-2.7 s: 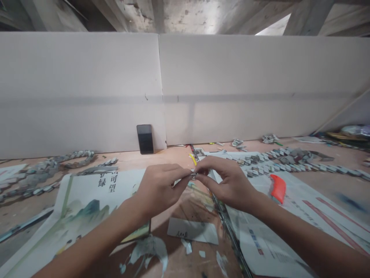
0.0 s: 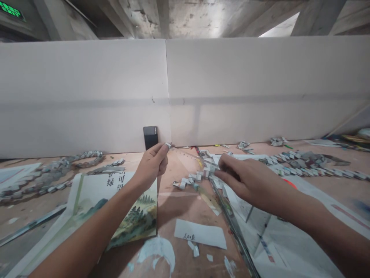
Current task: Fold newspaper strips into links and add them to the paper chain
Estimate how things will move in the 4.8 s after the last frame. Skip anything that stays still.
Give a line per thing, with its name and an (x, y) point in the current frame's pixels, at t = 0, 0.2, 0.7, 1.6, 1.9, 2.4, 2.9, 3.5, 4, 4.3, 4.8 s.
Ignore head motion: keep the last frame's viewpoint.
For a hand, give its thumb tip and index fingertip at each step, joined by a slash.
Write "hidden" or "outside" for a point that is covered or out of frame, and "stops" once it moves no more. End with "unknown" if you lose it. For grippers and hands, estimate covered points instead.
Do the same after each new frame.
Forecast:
folded newspaper strip link: (168, 146) (169, 146) (169, 149) (171, 149) (171, 149) (179, 168) (194, 179) (194, 169) (188, 169) (185, 173) (180, 204)
clear plastic set square: (243, 208) (242, 209) (241, 213) (240, 213) (242, 210) (243, 225) stops
left hand: (169, 145)/(172, 150) (169, 145)/(168, 155) (169, 144)/(168, 158) (174, 148)/(173, 157) (171, 147)/(170, 157) (187, 167)/(187, 176) (198, 180)/(200, 185) (188, 167)/(187, 174) (194, 168)/(194, 177) (191, 170)/(193, 176) (182, 190)/(187, 194)
right hand: (219, 172)/(226, 175) (218, 173)/(226, 178) (218, 177)/(225, 182) (217, 174)/(224, 180) (217, 171)/(226, 178) (202, 178)/(199, 172) (204, 177)/(202, 178) (202, 172)/(202, 176) (193, 182)/(194, 192) (188, 187)/(192, 199) (183, 222)/(188, 233)

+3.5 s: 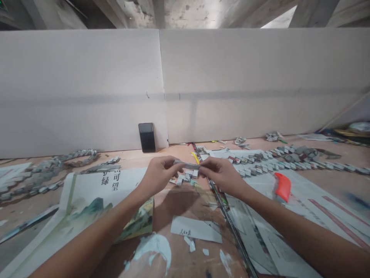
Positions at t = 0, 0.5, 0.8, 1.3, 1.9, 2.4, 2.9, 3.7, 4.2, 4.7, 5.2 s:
folded newspaper strip link: (190, 166) (184, 166) (180, 170) (176, 202) (191, 199) (180, 194) (179, 215) (196, 203) (198, 200) (201, 203) (198, 201)
left hand: (183, 163)/(183, 171) (189, 164)/(190, 174) (186, 167)/(189, 173) (177, 187)/(182, 191) (195, 219)/(197, 205) (182, 204)/(187, 194) (185, 211)/(181, 184) (195, 225)/(195, 216) (195, 233)/(197, 227) (194, 225)/(194, 221) (195, 221)/(192, 212)
right hand: (198, 169)/(198, 173) (188, 179)/(190, 189) (184, 184)/(188, 195) (178, 220)/(183, 230) (196, 214)/(198, 190) (194, 236)/(192, 215) (196, 244)/(171, 247) (205, 236)/(187, 223) (206, 234)/(199, 226) (199, 221)/(202, 226) (198, 218)/(197, 215)

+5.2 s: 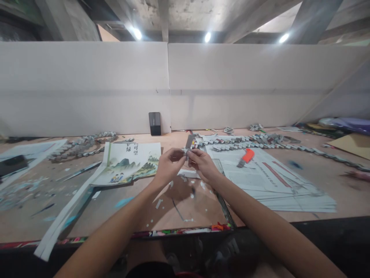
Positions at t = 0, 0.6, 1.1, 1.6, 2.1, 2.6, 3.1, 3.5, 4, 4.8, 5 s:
folded newspaper strip link: (188, 148) (185, 153) (186, 155) (196, 149) (196, 149) (196, 149) (199, 151) (201, 150) (202, 152) (186, 162) (182, 162)
left hand: (186, 157)/(185, 154) (185, 157)/(187, 156) (188, 159)/(188, 159) (184, 156)/(182, 156) (185, 155)/(183, 155) (184, 156)/(181, 156) (188, 156)/(185, 154) (188, 155)/(188, 154) (185, 153)/(186, 156) (180, 149)/(179, 150) (181, 149)/(181, 147)
right hand: (187, 153)/(187, 155) (188, 153)/(187, 151) (187, 155)/(189, 151) (190, 150)/(189, 151) (191, 148)/(190, 150) (192, 148)/(191, 150) (189, 153)/(190, 151) (192, 151)/(193, 149) (193, 151)/(195, 148) (184, 167)/(180, 163) (184, 167)/(176, 162)

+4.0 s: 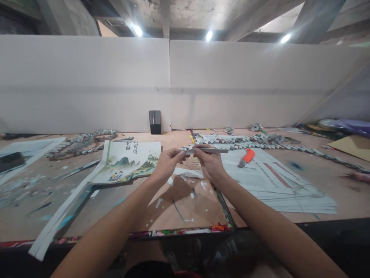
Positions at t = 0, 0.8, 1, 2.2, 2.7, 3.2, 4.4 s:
folded newspaper strip link: (203, 151) (187, 161) (183, 161) (176, 155) (177, 154) (176, 153) (183, 153)
left hand: (186, 152)/(187, 155) (181, 148)/(179, 149) (182, 148)/(182, 146) (180, 152)/(183, 150) (181, 151)/(184, 150) (179, 149)/(182, 148) (183, 154)/(185, 161)
right hand: (194, 150)/(196, 147) (185, 167)/(181, 162) (185, 167)/(177, 161) (180, 169)/(173, 170) (179, 164)/(181, 169) (180, 160)/(179, 165) (187, 154)/(188, 153)

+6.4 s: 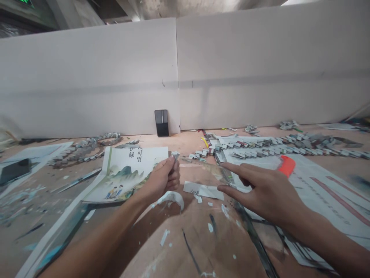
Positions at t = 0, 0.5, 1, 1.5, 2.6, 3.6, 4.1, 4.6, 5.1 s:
folded newspaper strip link: (175, 158) (176, 157) (176, 158) (174, 161) (190, 150) (184, 166) (195, 180) (193, 181) (189, 185)
clear plastic set square: (231, 197) (232, 197) (238, 202) (236, 204) (250, 199) (242, 193) stops
left hand: (175, 155)/(174, 169) (177, 157)/(174, 173) (175, 158)/(172, 178) (173, 156)/(171, 179) (191, 147)/(185, 167) (184, 170)/(175, 180) (192, 186)/(185, 189) (193, 185)/(189, 191) (191, 187)/(185, 197)
right hand: (224, 185)/(222, 162) (223, 186)/(229, 173) (230, 194)/(238, 180) (226, 196)/(242, 187) (197, 168)/(199, 142) (205, 171)/(206, 161) (200, 182)/(195, 178) (199, 181)/(195, 182) (196, 182)/(193, 185)

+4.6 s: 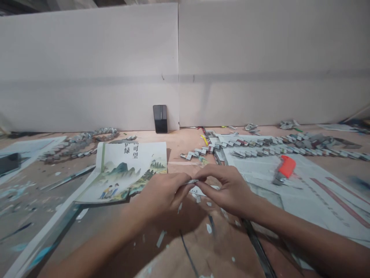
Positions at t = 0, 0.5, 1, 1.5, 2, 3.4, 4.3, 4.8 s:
folded newspaper strip link: (193, 181) (188, 186) (192, 187) (185, 177) (177, 137) (186, 148) (196, 125) (206, 116)
zigzag newspaper chain: (267, 141) (267, 141) (267, 141) (267, 141) (267, 141) (264, 141) (259, 141) (247, 139)
left hand: (192, 186)/(187, 191) (190, 188)/(183, 198) (190, 180)/(185, 200) (192, 177)/(186, 187) (185, 140)/(185, 142) (186, 152)/(189, 151) (178, 136)/(179, 139) (151, 112)/(152, 114)
right hand: (199, 182)/(194, 182) (196, 183)/(193, 186) (194, 183)/(199, 194) (192, 179)/(197, 192) (193, 146)/(192, 141) (186, 149)/(186, 150) (198, 125)/(200, 124) (207, 117)/(209, 116)

